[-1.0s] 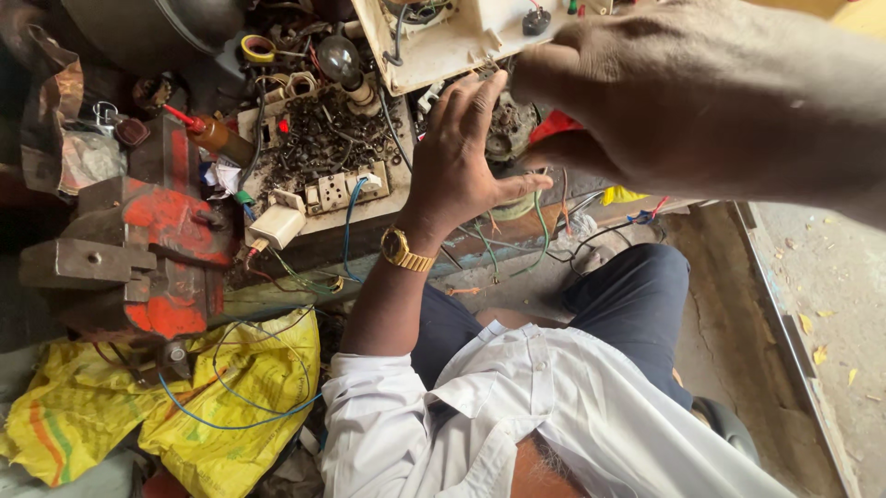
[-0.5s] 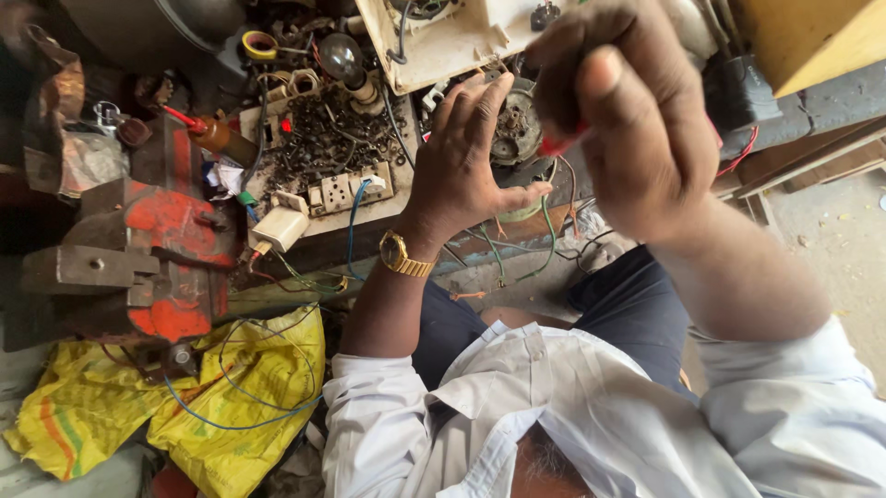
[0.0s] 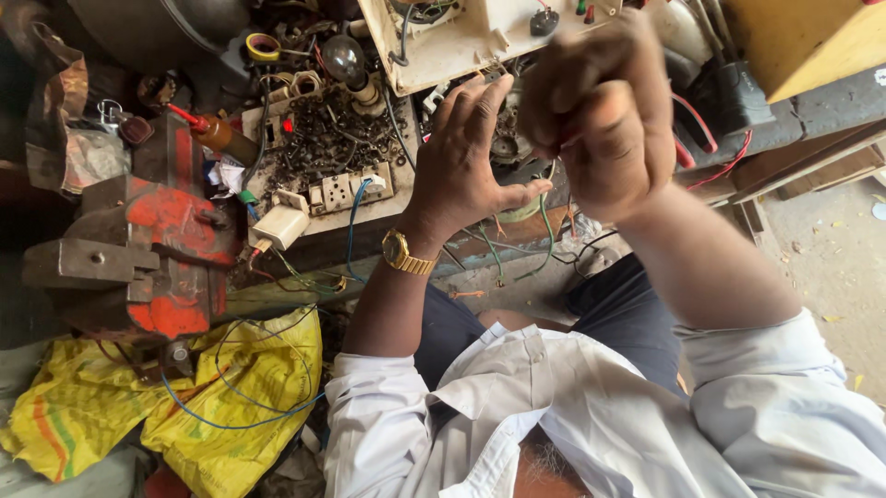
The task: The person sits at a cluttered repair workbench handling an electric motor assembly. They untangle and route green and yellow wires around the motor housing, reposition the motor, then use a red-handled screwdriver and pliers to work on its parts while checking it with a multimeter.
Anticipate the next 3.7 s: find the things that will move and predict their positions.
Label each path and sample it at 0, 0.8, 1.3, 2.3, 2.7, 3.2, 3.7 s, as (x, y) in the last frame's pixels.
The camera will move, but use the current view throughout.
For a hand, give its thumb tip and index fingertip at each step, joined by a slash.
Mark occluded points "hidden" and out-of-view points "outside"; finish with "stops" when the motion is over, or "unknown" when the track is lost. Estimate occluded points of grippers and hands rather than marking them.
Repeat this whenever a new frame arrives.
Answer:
red-handled screwdriver: (568, 141) (569, 128) (556, 128) (565, 146) (552, 148) (554, 135) (555, 124)
right hand: (615, 100)/(565, 90) (614, 92)/(563, 104) (592, 66)/(544, 122) (568, 77)/(541, 101) (614, 102)/(577, 97) (613, 120)/(586, 159) (641, 60)/(599, 78)

